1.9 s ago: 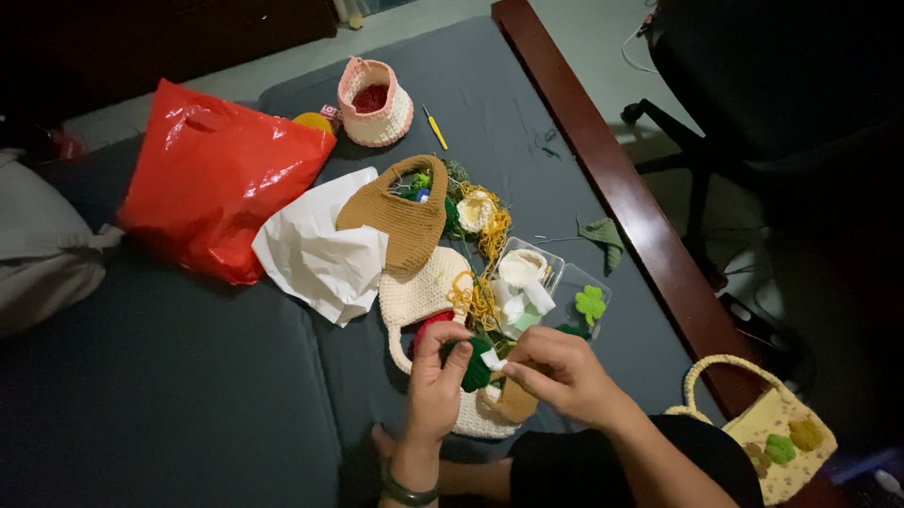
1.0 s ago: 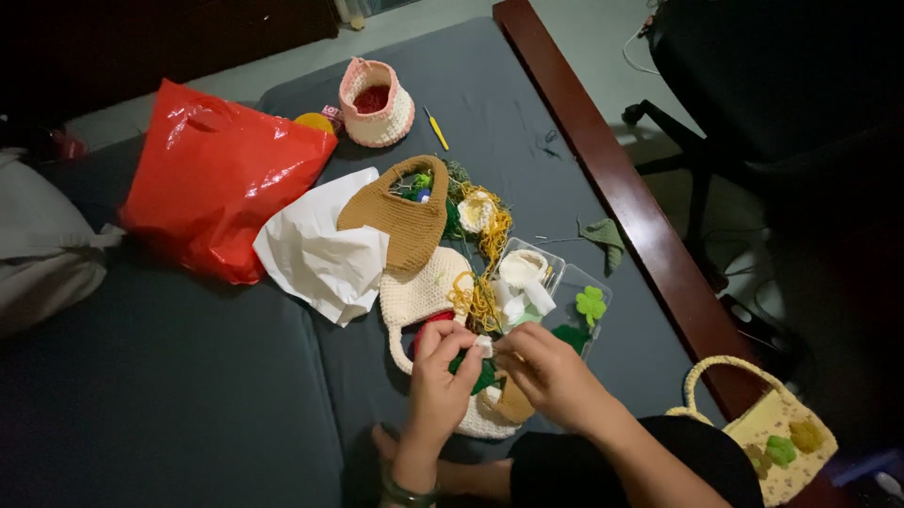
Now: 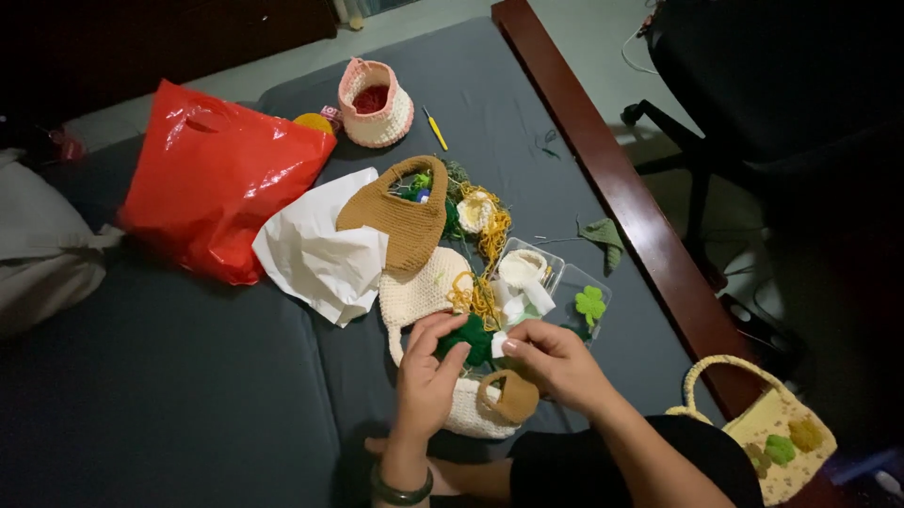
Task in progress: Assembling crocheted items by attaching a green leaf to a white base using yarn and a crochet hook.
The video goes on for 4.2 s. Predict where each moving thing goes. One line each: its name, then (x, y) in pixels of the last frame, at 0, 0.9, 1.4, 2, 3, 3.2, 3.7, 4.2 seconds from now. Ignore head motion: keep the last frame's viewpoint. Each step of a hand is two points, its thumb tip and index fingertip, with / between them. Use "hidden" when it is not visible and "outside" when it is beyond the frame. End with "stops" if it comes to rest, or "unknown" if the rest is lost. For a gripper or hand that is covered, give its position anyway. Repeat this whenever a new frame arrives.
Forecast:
dark green crocheted clover leaf: (472, 343) (483, 359) (485, 364) (490, 364) (463, 344) (465, 346) (471, 344) (475, 351)
small white wad of stuffing: (500, 344) (497, 364) (497, 372) hidden hidden hidden hidden hidden
left hand: (467, 351)/(466, 320) (473, 370)/(488, 339) (480, 379)/(493, 340) (482, 382)/(501, 338) (450, 341)/(454, 315) (453, 345)/(456, 316) (470, 363)/(463, 314) (483, 382)/(466, 324)
right hand: (511, 347)/(507, 355) (505, 363)/(512, 372) (505, 372)/(521, 374) (514, 361)/(525, 359) (522, 375)/(512, 353) (525, 380)/(516, 362) (523, 374)/(515, 357) (519, 374)/(510, 363)

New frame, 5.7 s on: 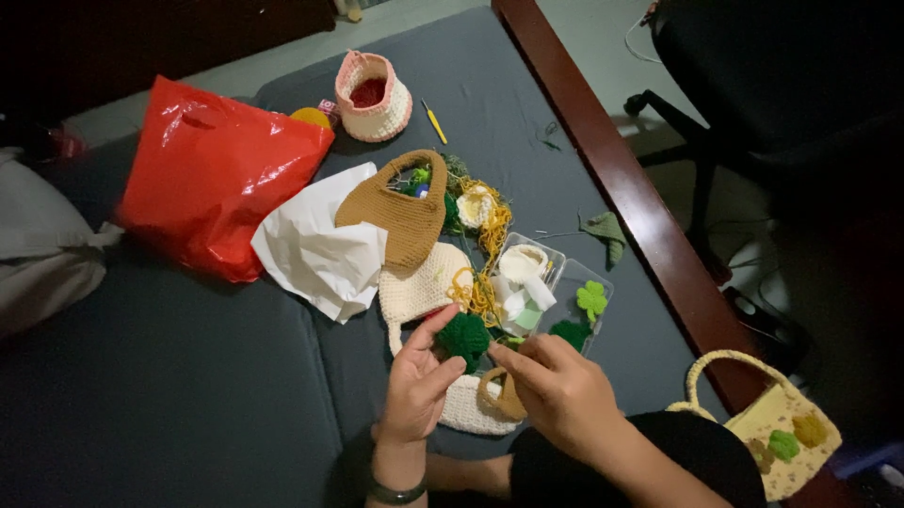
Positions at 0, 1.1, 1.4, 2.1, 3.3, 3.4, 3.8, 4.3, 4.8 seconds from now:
dark green crocheted clover leaf: (462, 340) (459, 347) (461, 349) (468, 341) (470, 360) (471, 362) (473, 336) (482, 339) (482, 345)
yellow-handled crochet hook: (492, 344) (491, 362) (492, 365) hidden hidden hidden hidden hidden hidden
left hand: (462, 365)/(460, 308) (462, 345)/(454, 315) (478, 353)/(453, 313) (458, 341)/(461, 324) (452, 336)/(476, 333) (451, 336)/(476, 336) (460, 340)/(469, 309) (476, 351)/(490, 330) (471, 350)/(485, 340)
right hand: (514, 371)/(496, 348) (503, 375)/(494, 362) (498, 375)/(492, 366) (508, 363)/(491, 347) (503, 373)/(486, 364) (502, 375)/(489, 367) (509, 355)/(499, 341) (516, 356)/(506, 337) (511, 360)/(505, 353)

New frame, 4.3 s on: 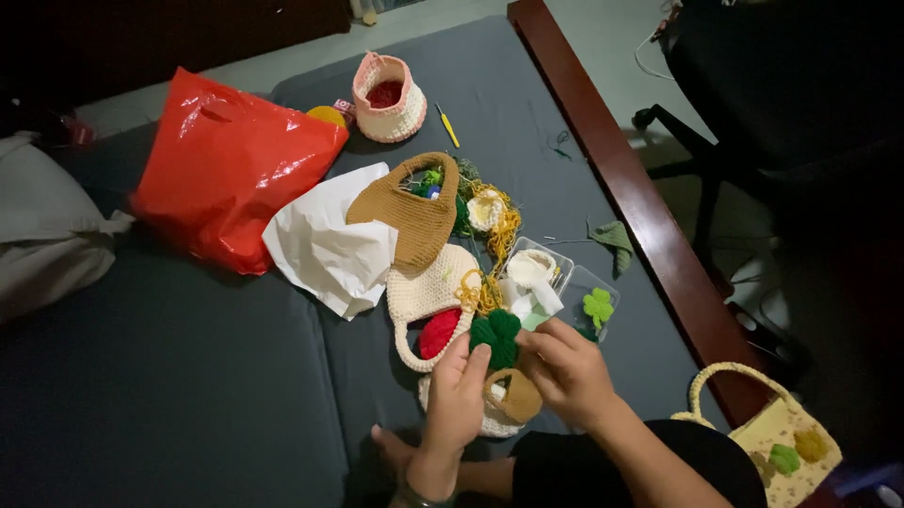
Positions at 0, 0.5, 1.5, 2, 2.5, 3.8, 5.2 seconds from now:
dark green crocheted clover leaf: (494, 339) (494, 345) (484, 341) (485, 340) (457, 341) (473, 355) (486, 329)
yellow-handled crochet hook: hidden hidden hidden (510, 344) (503, 350) (513, 351) (545, 342)
left hand: (488, 350)/(502, 330) (483, 349)/(496, 340) (476, 343)/(484, 339) (474, 341)/(479, 327) (442, 328)/(457, 310) (473, 352)/(475, 333) (476, 347)/(474, 324)
right hand: (528, 357)/(519, 338) (523, 361)/(519, 353) (521, 359)/(513, 338) (517, 363)/(510, 342) (533, 374)/(505, 344) (536, 368)/(521, 345) (515, 342)/(509, 322)

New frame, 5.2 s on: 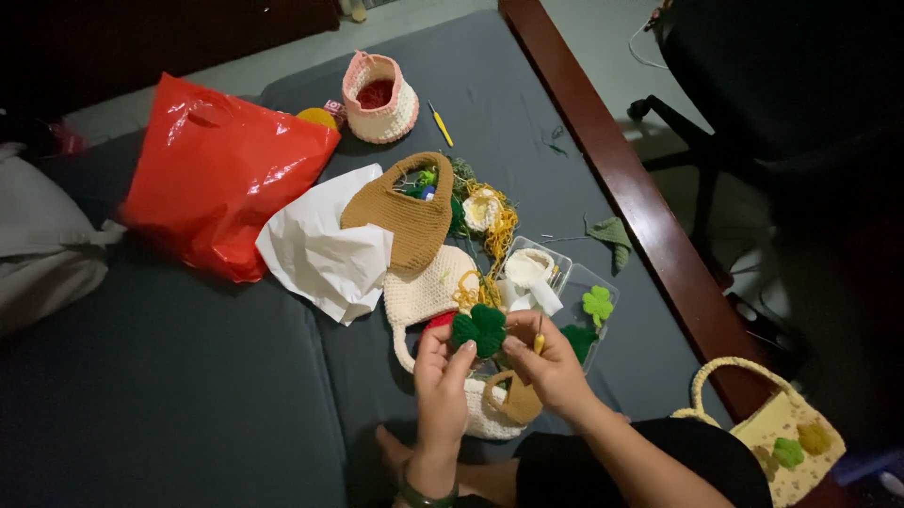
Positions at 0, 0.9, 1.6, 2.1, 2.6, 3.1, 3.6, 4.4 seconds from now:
dark green crocheted clover leaf: (479, 330) (484, 335) (481, 342) (487, 349) (455, 326) (470, 330) (480, 336) (480, 339)
yellow-handled crochet hook: (538, 341) (524, 349) (536, 343) (543, 347) (513, 339) (507, 346) hidden hidden
left hand: (469, 349)/(467, 326) (478, 349)/(473, 337) (483, 357)/(486, 341) (487, 361)/(496, 335) (453, 337)/(452, 318) (455, 332)/(462, 329) (464, 339)/(464, 346) (466, 341)/(467, 341)
right hand: (508, 342)/(502, 323) (495, 362)/(501, 355) (506, 357)/(512, 311) (509, 354)/(514, 308) (524, 349)/(522, 343) (518, 357)/(511, 347) (515, 360)/(506, 354) (519, 358)/(513, 357)

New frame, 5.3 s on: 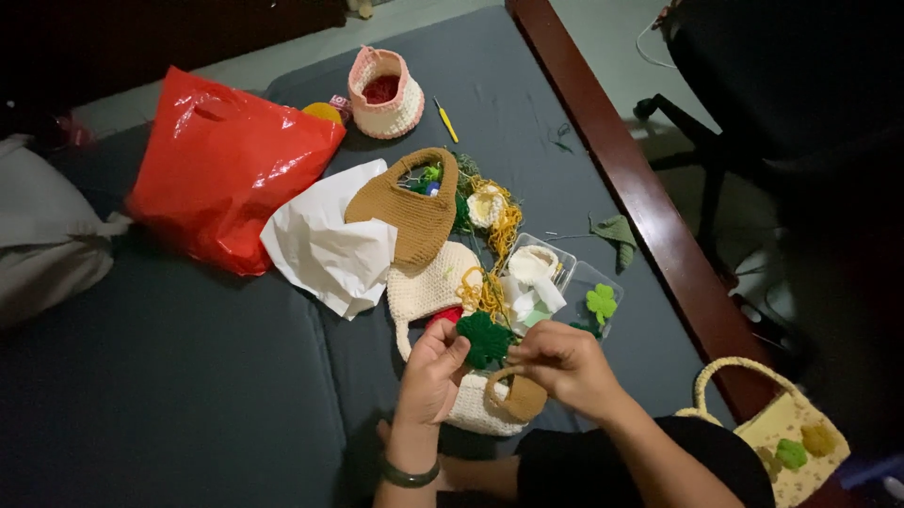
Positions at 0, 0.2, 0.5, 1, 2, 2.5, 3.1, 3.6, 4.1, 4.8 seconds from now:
dark green crocheted clover leaf: (483, 340) (478, 337) (473, 331) (474, 333) (439, 327) (464, 335) (472, 346) (470, 353) (459, 348) (487, 388)
yellow-handled crochet hook: (514, 351) (517, 354) (521, 343) (533, 357) hidden hidden (461, 411) hidden hidden hidden
left hand: (465, 341)/(466, 336) (461, 340)/(471, 325) (469, 346)/(470, 314) (475, 341)/(483, 318) (422, 320)/(438, 314) (438, 328)/(456, 309) (411, 320)/(474, 326) (478, 365)/(473, 327) (471, 363)/(460, 319) (498, 361)/(500, 358)
right hand: (518, 369)/(512, 358) (523, 367)/(515, 355) (534, 356)/(526, 343) (496, 369)/(499, 349) (506, 366)/(510, 359) (482, 372)/(477, 381) (531, 301)/(498, 293) (541, 313)/(509, 296) (533, 323)/(509, 306) (507, 349)/(475, 328)

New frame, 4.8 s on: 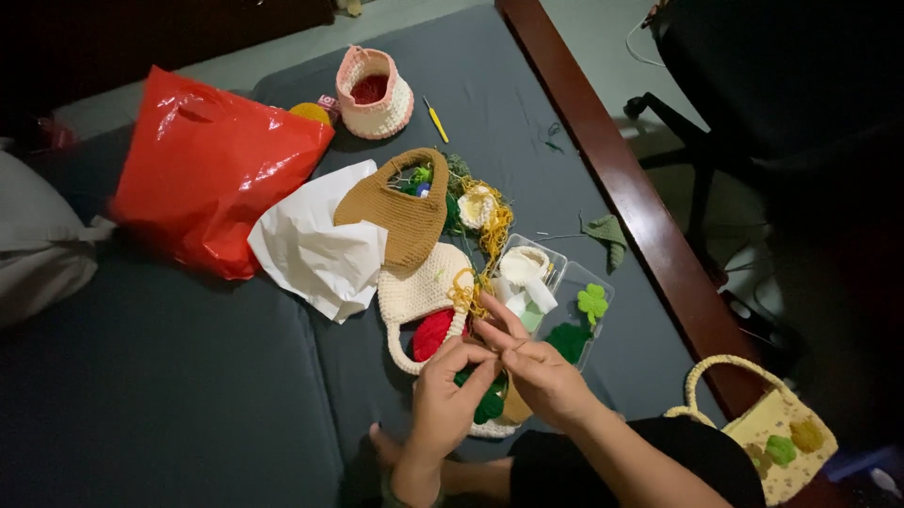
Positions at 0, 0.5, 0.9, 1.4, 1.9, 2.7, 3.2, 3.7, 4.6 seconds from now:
dark green crocheted clover leaf: (483, 395) (483, 393) (484, 389) (501, 366) (486, 354) (475, 374) (469, 350) (469, 334) (497, 384)
thin metal yarn needle: (499, 357) (494, 358) (487, 357) (516, 337) (528, 337) (536, 338) (536, 329) (520, 338) (529, 325)
left hand: (494, 367)/(495, 364) (479, 356)/(481, 363) (479, 353)/(480, 360) (510, 385)/(497, 335) (494, 366)/(482, 343) (497, 382)/(484, 366) (484, 370)/(466, 327) (463, 347)/(455, 327) (489, 379)/(503, 365)
right hand: (502, 355)/(470, 334) (506, 350)/(474, 334) (496, 368)/(486, 359) (524, 344)/(522, 335) (533, 350)/(527, 329) (545, 349)/(540, 338) (544, 342)/(532, 321) (520, 358)/(507, 347) (533, 335)/(521, 323)

